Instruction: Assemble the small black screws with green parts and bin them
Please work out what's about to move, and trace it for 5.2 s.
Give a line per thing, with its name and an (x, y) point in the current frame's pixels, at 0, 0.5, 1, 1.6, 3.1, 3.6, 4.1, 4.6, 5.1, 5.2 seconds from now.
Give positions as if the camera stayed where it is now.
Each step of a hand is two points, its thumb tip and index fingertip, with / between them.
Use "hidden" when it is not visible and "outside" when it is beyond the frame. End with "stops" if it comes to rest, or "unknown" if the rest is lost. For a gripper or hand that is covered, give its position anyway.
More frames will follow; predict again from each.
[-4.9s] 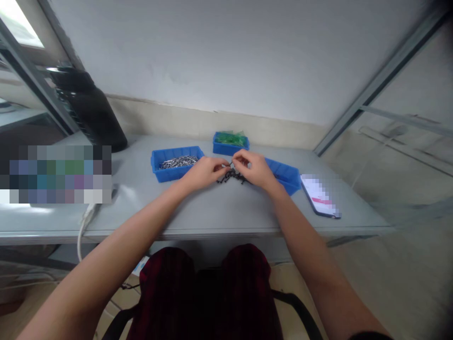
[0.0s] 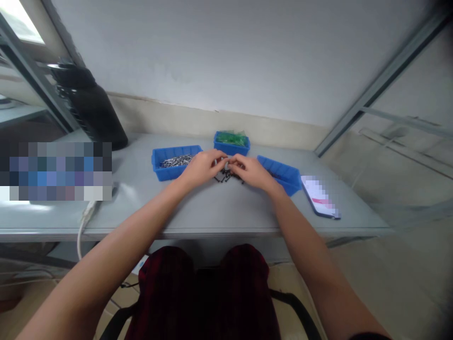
left hand: (225, 161)/(228, 162) (227, 166)/(228, 170) (223, 181)/(223, 180) (223, 171)/(226, 173) (221, 158)/(223, 158) stops
right hand: (228, 166)/(229, 169) (231, 161)/(229, 161) (267, 162)/(263, 157) (225, 155)/(219, 154) (226, 152)/(227, 161) (226, 152)/(227, 163) (225, 153)/(227, 163) (225, 154)/(222, 157) (226, 152)/(222, 152) (226, 152)/(223, 151)

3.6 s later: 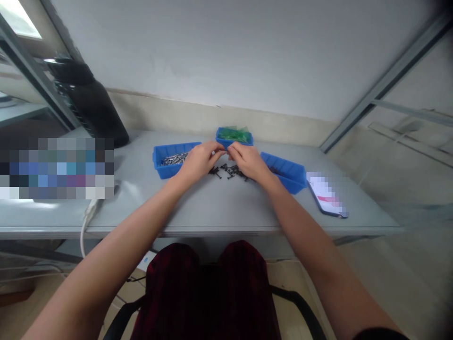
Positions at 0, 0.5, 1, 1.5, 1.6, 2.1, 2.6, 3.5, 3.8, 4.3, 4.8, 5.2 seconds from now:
right hand: (229, 148)/(231, 160) (228, 150)/(230, 160) (229, 151)/(225, 154) (229, 149)/(225, 149) (229, 149)/(226, 148) (228, 150)/(224, 151) (228, 150)/(225, 150) (226, 155)/(224, 158) (230, 151)/(227, 152) stops

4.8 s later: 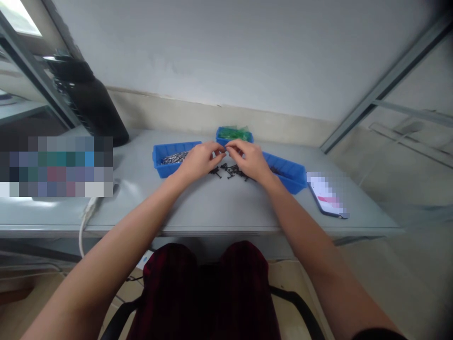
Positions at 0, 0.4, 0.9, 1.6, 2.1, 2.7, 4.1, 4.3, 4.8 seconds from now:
left hand: (223, 156)/(223, 156) (221, 146)/(222, 144) (224, 150)/(223, 150) (222, 149)/(221, 146) (222, 151)/(222, 150) stops

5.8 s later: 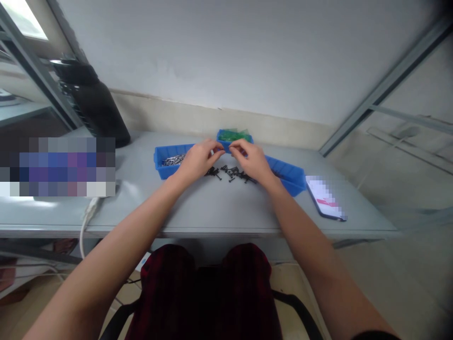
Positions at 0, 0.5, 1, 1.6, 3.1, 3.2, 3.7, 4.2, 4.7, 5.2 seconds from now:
small black screw: (227, 149) (227, 153) (250, 156) hidden hidden hidden hidden hidden hidden hidden
left hand: (223, 152)/(223, 151) (224, 158)/(226, 157) (228, 159)/(228, 160) (225, 177)/(225, 177) (227, 154)/(227, 152) (227, 153)/(226, 150) (221, 152)/(226, 151) (222, 155)/(225, 155) stops
right hand: (230, 150)/(228, 150) (229, 151)/(227, 152) (252, 157)/(249, 159) (260, 147)/(255, 145) (228, 153)/(222, 155) (228, 152)/(223, 155) (230, 154)/(227, 159) (228, 155)/(226, 162) stops

